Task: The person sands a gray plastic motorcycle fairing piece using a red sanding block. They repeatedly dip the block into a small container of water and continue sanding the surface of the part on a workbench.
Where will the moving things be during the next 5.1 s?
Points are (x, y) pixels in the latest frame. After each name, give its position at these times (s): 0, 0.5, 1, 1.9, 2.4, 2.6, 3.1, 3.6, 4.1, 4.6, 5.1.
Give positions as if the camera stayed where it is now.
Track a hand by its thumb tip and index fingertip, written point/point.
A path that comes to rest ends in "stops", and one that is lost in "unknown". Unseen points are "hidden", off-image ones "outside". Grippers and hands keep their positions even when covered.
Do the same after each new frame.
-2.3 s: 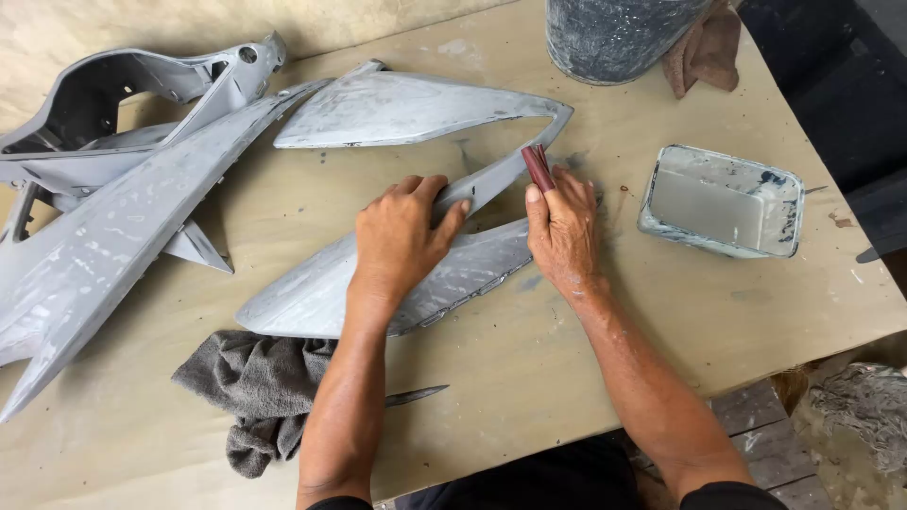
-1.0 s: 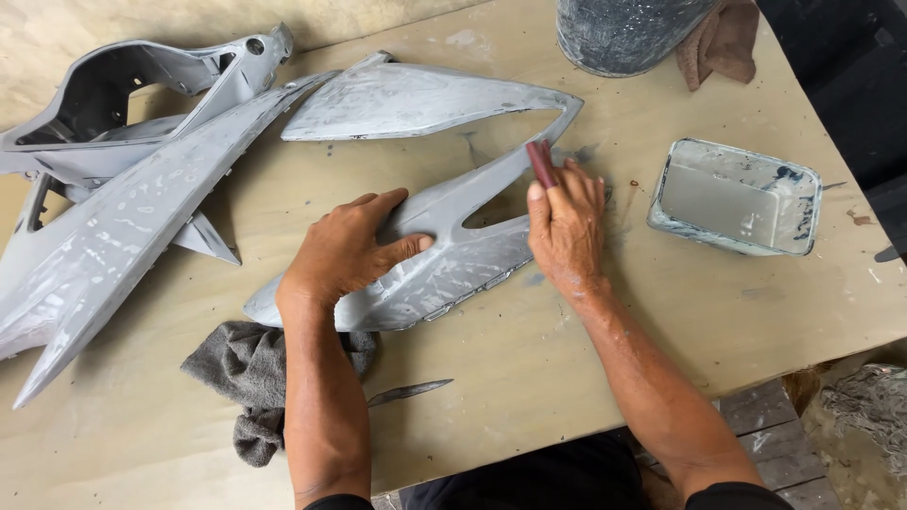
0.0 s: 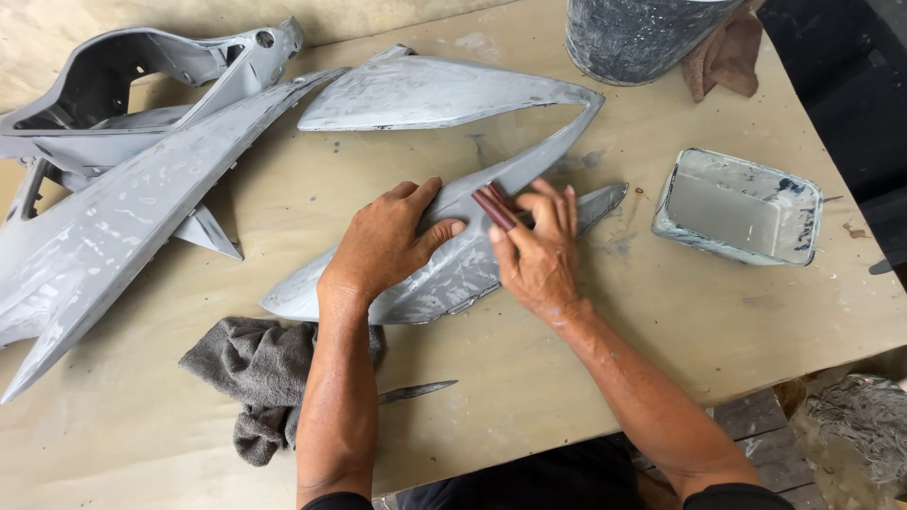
red sanding block: (495, 207) (516, 190) (532, 173) (530, 172) (492, 194) (542, 159) (555, 151) (566, 136) (558, 145) (488, 208) (507, 189)
left hand: (461, 225)/(436, 183) (460, 225)/(438, 181) (461, 226)/(454, 175) stops
right hand: (495, 224)/(500, 223) (515, 208)/(514, 210) (525, 196)/(528, 196) (526, 192)/(527, 195) (492, 214)/(498, 218) (541, 177)/(543, 191) (545, 171)/(549, 179) (560, 157)/(561, 161) (553, 166)/(554, 169) (488, 224)/(491, 221) (505, 206)/(508, 204)

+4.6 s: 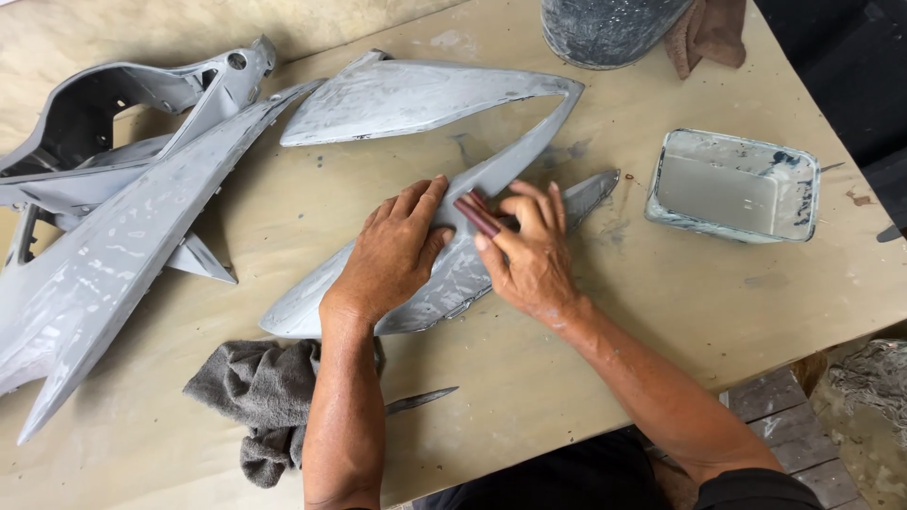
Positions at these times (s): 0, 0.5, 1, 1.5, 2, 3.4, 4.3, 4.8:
red sanding block: (478, 214) (495, 193) (483, 205) (470, 225) (480, 210) (498, 206) (483, 214) (485, 205)
right hand: (478, 231)/(482, 226) (495, 210)/(499, 208) (484, 223)/(487, 215) (477, 236)/(461, 212) (486, 224)/(468, 197) (500, 216)/(484, 192) (490, 222)/(471, 202) (487, 217)/(475, 193)

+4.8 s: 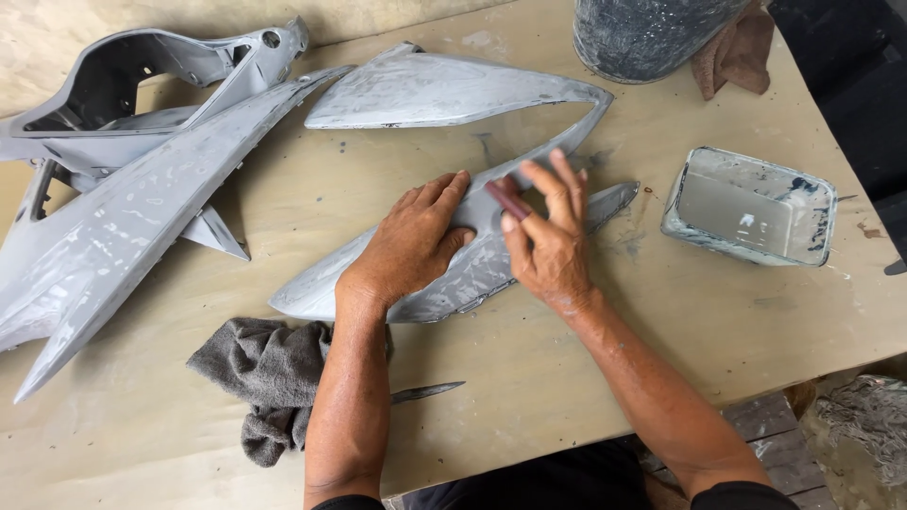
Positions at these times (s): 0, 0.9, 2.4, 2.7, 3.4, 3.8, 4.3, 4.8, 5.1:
red sanding block: (507, 198) (506, 197) (575, 158) (725, 176) (691, 204) (704, 207) (711, 209) (552, 183) (503, 204)
paint-stained plastic water container: (750, 207) (750, 207) (750, 207) (750, 207) (713, 211) (703, 210) (704, 213) (718, 213) (718, 213)
left hand: (467, 238)/(462, 175) (468, 238)/(461, 176) (483, 227)/(491, 180) (619, 251)/(648, 225) (698, 258)/(664, 240) (680, 231)/(677, 238) (679, 213)/(680, 215) (492, 187)/(501, 167) (443, 196)/(435, 184)
right hand: (509, 211)/(498, 186) (510, 207)/(497, 181) (574, 178)/(565, 163) (711, 188)/(725, 210) (694, 219)/(700, 211) (722, 237)/(706, 228) (712, 227)/(720, 225) (546, 209)/(539, 189) (502, 225)/(496, 198)

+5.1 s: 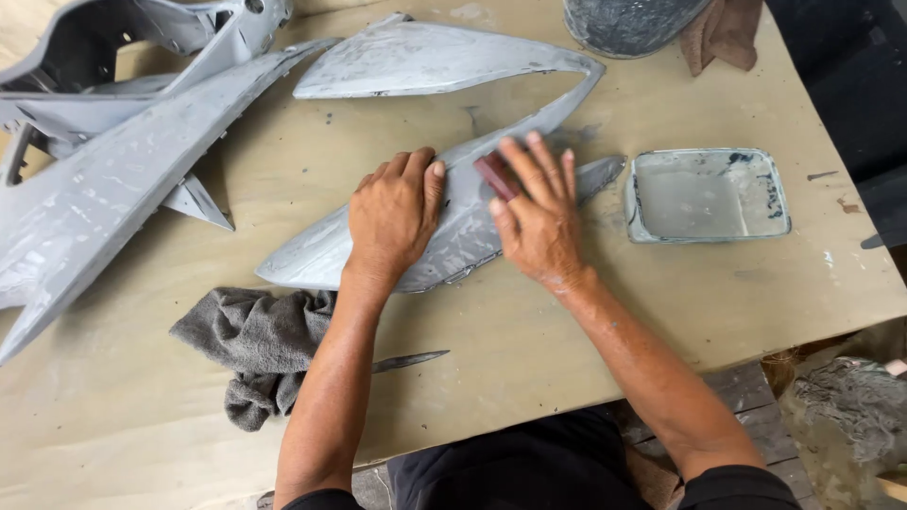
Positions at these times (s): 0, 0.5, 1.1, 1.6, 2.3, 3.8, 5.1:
red sanding block: (497, 177) (478, 189) (478, 194) (484, 193) (472, 221) (473, 230) (462, 230)
right hand: (497, 197)/(491, 171) (474, 207)/(468, 180) (481, 206)/(468, 178) (485, 206)/(474, 178) (474, 227)/(468, 207) (474, 238)/(463, 217) (464, 239)/(458, 222)

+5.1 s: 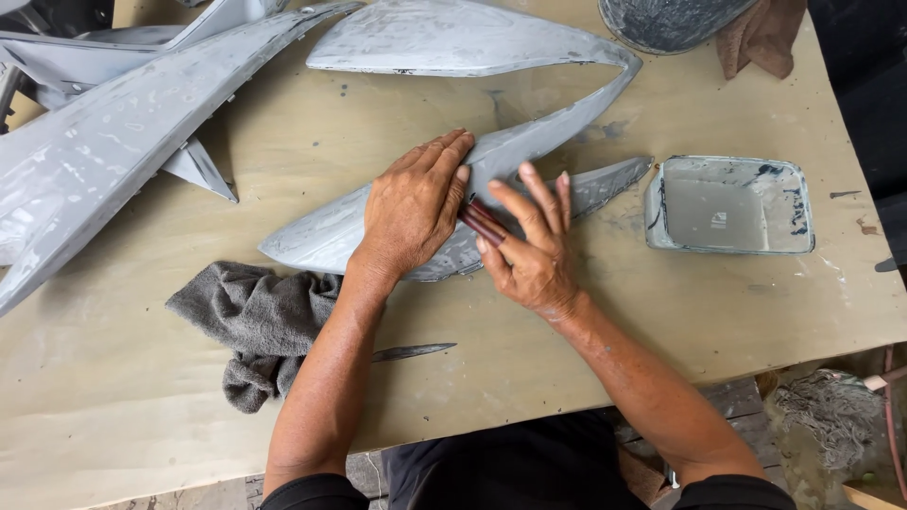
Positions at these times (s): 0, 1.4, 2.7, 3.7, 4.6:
red sanding block: (482, 222) (501, 188) (493, 192) (522, 163) (523, 159)
right hand: (483, 232)/(477, 214) (501, 198)/(493, 172) (490, 204)/(484, 176) (520, 177)/(514, 151) (517, 175)/(513, 148)

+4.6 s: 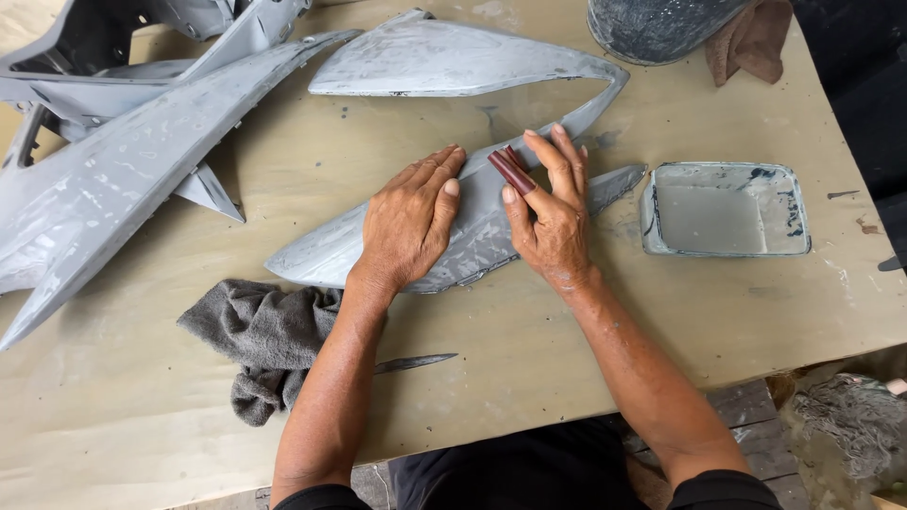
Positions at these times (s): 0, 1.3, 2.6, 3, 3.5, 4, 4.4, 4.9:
red sanding block: (512, 170) (494, 205) (502, 186) (505, 194) (498, 206) (509, 199) (499, 202) (492, 213)
right hand: (506, 185)/(502, 159) (496, 213)/(486, 188) (498, 199)/(491, 174) (504, 202)/(496, 178) (502, 214)/(491, 191) (510, 207)/(502, 184) (500, 213)/(491, 190) (494, 223)/(483, 202)

